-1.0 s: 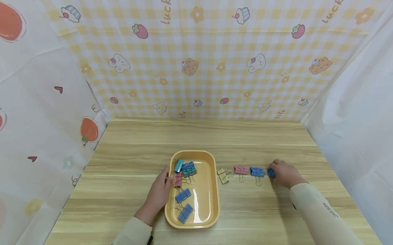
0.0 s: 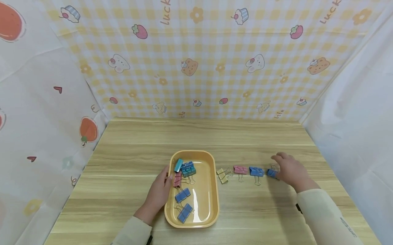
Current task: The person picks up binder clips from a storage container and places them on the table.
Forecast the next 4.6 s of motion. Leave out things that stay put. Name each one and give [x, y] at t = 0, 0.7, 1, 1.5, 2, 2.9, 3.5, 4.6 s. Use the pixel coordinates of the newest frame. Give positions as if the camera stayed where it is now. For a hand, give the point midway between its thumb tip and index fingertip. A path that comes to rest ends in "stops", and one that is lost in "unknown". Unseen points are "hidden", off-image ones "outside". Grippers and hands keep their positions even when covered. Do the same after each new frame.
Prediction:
right hand: [273, 167] [257, 159] [249, 159] [233, 163] [220, 170] [198, 185] [185, 199] [178, 216]

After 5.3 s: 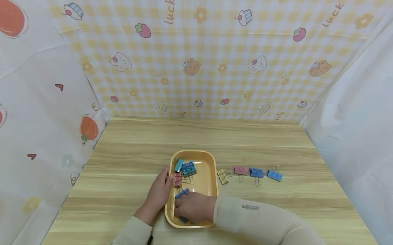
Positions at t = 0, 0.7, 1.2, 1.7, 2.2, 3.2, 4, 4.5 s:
blue binder clip: [184, 218] hidden hidden [189, 218] [189, 216] [196, 193] [213, 179] [229, 171]
right hand: [182, 221] [181, 220] [182, 220] [185, 222] [187, 220] [194, 195] [211, 182] [226, 173]

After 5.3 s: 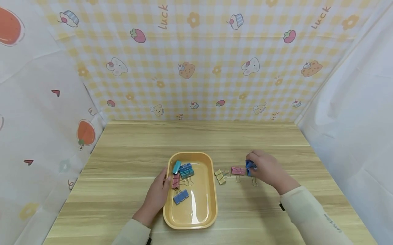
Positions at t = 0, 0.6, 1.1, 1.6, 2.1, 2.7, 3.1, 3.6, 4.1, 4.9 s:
blue binder clip: [250, 165] [262, 162] [273, 163] [282, 164] [284, 167] [285, 170] [286, 172] [284, 173] stops
right hand: [247, 167] [260, 165] [269, 167] [280, 168] [281, 171] [284, 175] [284, 176] [283, 177] stops

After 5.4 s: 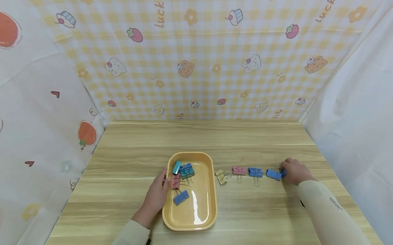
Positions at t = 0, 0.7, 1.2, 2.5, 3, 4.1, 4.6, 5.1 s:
right hand: [283, 176] [283, 169] [282, 161] [233, 155] [210, 164] [177, 193] [175, 196] [178, 204]

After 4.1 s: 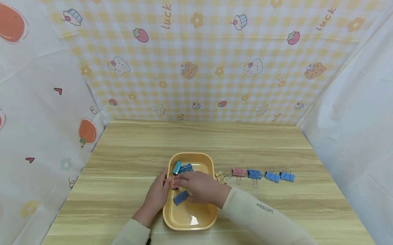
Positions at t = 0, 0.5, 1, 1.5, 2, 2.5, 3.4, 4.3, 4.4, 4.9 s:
blue binder clip: [181, 197] [181, 197] [179, 203] [179, 205] [179, 205] [179, 204] [182, 201] [183, 189] [184, 187] [192, 178]
right hand: [178, 193] [175, 196] [178, 204] [179, 205] [178, 204] [177, 202] [180, 201] [182, 189] [183, 187] [192, 180]

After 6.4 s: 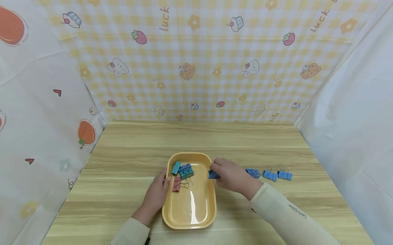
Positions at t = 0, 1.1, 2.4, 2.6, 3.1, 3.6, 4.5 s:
blue binder clip: [214, 175] [224, 187] [221, 198] stops
right hand: [213, 177] [224, 188] [221, 200] [221, 201] stops

